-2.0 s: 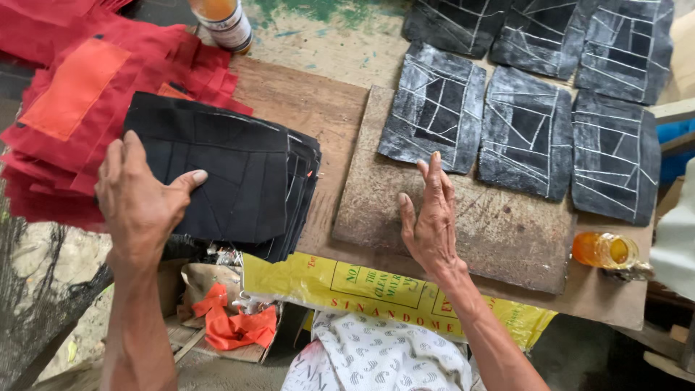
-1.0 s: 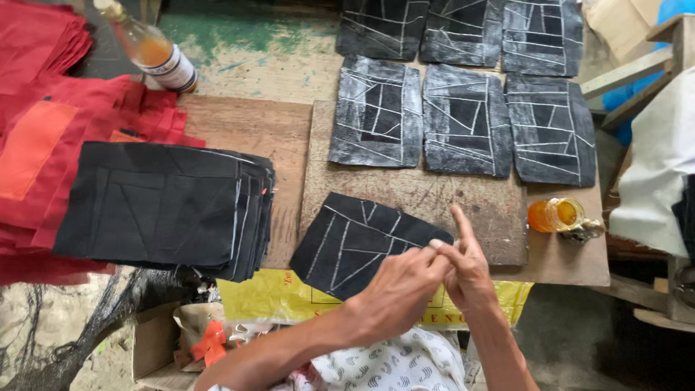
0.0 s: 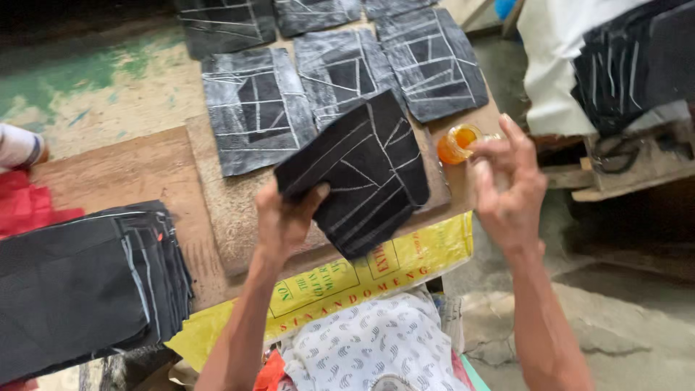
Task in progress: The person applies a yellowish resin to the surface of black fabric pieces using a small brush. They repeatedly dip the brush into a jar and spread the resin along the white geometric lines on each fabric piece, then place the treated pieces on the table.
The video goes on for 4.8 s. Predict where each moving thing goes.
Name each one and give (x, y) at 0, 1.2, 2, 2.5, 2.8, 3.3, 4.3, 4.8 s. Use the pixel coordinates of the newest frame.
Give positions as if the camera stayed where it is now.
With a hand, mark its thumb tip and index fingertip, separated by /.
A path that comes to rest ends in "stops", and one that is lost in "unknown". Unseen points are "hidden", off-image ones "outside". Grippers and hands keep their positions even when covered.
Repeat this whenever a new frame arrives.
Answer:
black fabric piece with white geometric stitching: (358, 172) (386, 142) stops
left hand: (327, 189)/(322, 171) (366, 159)/(363, 131) stops
right hand: (481, 167)/(503, 118) (542, 171)/(540, 163) (430, 239)/(437, 184) (384, 257)/(363, 219) (441, 229)/(442, 175) (388, 247)/(373, 203) (474, 153)/(470, 146) (436, 227)/(437, 170)

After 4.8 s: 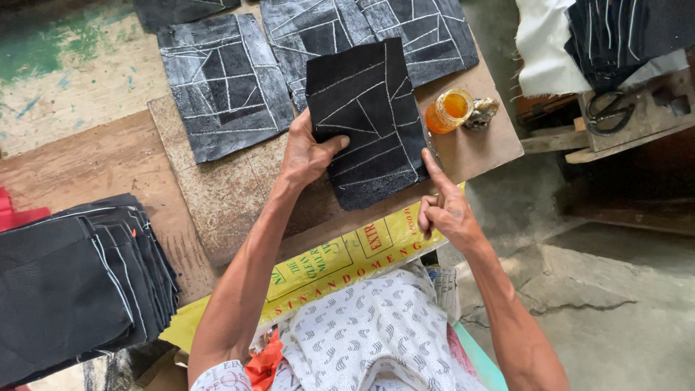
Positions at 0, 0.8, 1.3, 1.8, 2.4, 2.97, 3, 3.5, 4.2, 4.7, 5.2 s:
black fabric piece with white geometric stitching: (365, 123) (370, 123) (368, 126) (368, 124) (367, 128) (367, 126) (366, 127) (369, 123) (370, 127) (370, 124) (337, 121)
left hand: (349, 141)/(345, 111) (348, 142)/(346, 112) (348, 142)/(344, 111) (348, 142)/(346, 112) (347, 142)/(345, 113) (346, 142)/(345, 110) (347, 143)/(346, 111) (348, 140)/(348, 110) (348, 141)/(346, 111) (348, 140)/(346, 110) (312, 130)/(284, 95)
right hand: (427, 212)/(426, 152) (377, 235)/(342, 192) (397, 219)/(373, 196) (437, 206)/(427, 152) (446, 203)/(424, 155) (451, 218)/(433, 167) (450, 221)/(434, 170) (405, 243)/(378, 199) (378, 248)/(345, 206) (382, 249)/(348, 205) (411, 247)/(397, 199)

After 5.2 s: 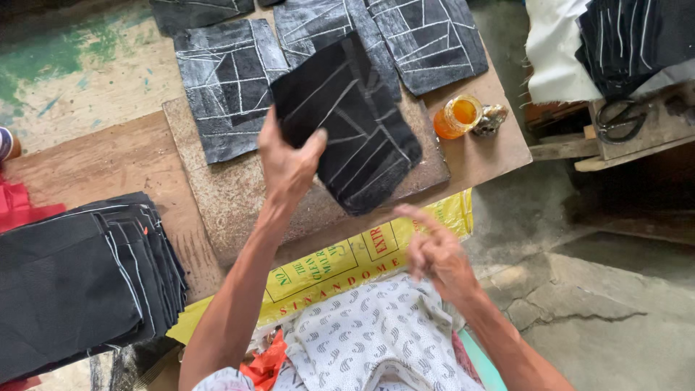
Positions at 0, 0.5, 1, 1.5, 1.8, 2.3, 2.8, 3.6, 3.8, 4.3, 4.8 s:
black fabric piece with white geometric stitching: (347, 123) (329, 176) (332, 173) (363, 156) stops
left hand: (323, 131)/(296, 96) (296, 163)/(288, 150) (290, 175)/(291, 153) (327, 172)/(321, 150) (329, 172)/(323, 144) (322, 168)/(318, 139) (322, 167)/(318, 140) (323, 166)/(320, 136) (321, 163)/(318, 138) (319, 162)/(314, 135) (319, 160)/(314, 133)
right hand: (418, 251)/(405, 202) (497, 154)/(478, 124) (486, 137)/(460, 121) (509, 139)/(479, 124) (448, 223)/(438, 178) (420, 234)/(423, 171) (351, 255)/(326, 212) (418, 217)/(396, 189) (499, 134)/(472, 112) (500, 132)/(474, 112) (445, 216)/(431, 166)

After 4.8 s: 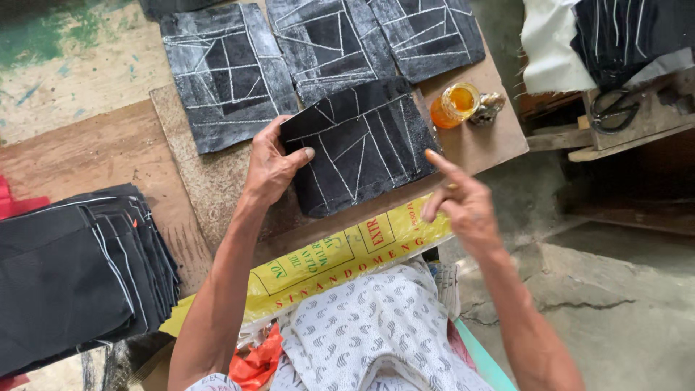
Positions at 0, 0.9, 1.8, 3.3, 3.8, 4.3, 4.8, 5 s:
black fabric piece with white geometric stitching: (357, 147) (358, 148) (358, 148) (357, 148) (365, 120) (366, 111) stops
left hand: (315, 150)/(310, 123) (313, 152)/(308, 126) (313, 153)/(308, 126) (328, 129)/(348, 97) (348, 152)/(341, 117) (347, 143)/(342, 114) stops
right hand: (445, 206)/(430, 155) (372, 235)/(361, 177) (342, 247)/(307, 201) (495, 127)/(463, 110) (501, 126)/(478, 101) (437, 213)/(428, 168) (410, 235)/(407, 173) (374, 248)/(353, 195)

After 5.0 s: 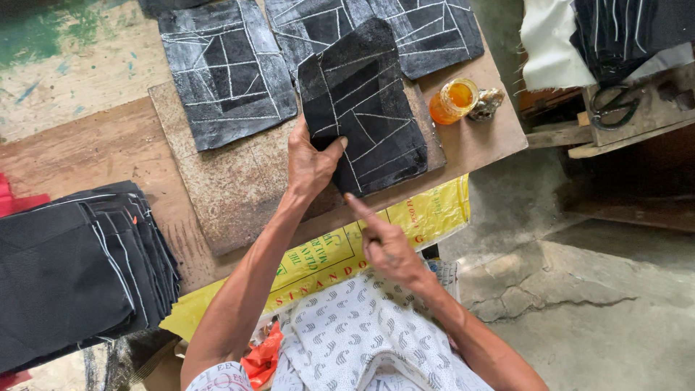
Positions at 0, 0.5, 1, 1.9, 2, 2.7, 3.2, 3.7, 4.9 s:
right hand: (373, 246)/(352, 193) (374, 237)/(350, 186) (377, 237)/(344, 191) (383, 229)/(348, 189) (391, 236)/(355, 198) (378, 222)/(343, 184) (444, 217)/(425, 167) (422, 206)/(402, 155) (423, 207)/(422, 145)

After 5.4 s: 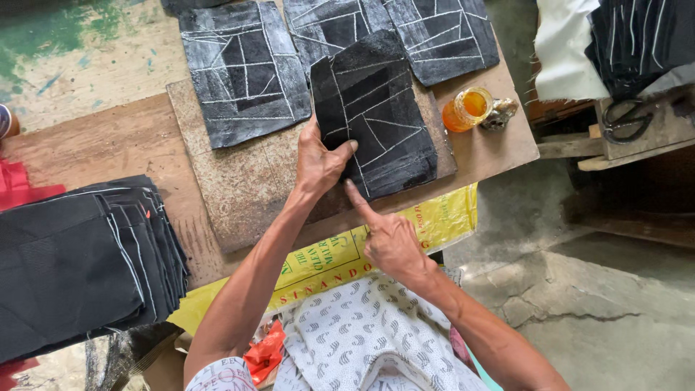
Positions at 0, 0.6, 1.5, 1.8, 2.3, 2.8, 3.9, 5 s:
black fabric piece with white geometric stitching: (372, 117) (371, 118) (365, 117) (346, 124) (361, 141) stops
left hand: (354, 142)/(347, 107) (356, 142)/(345, 102) (336, 84)/(385, 27) (294, 112)/(308, 50) (324, 159)/(317, 134) (325, 150)/(321, 128) stops
right hand: (378, 233)/(353, 180) (445, 222)/(418, 176) (508, 127)/(476, 109) (498, 117)/(472, 106) (538, 130)/(507, 126) (425, 222)/(423, 163) (403, 221)/(399, 171) (482, 127)/(477, 116)

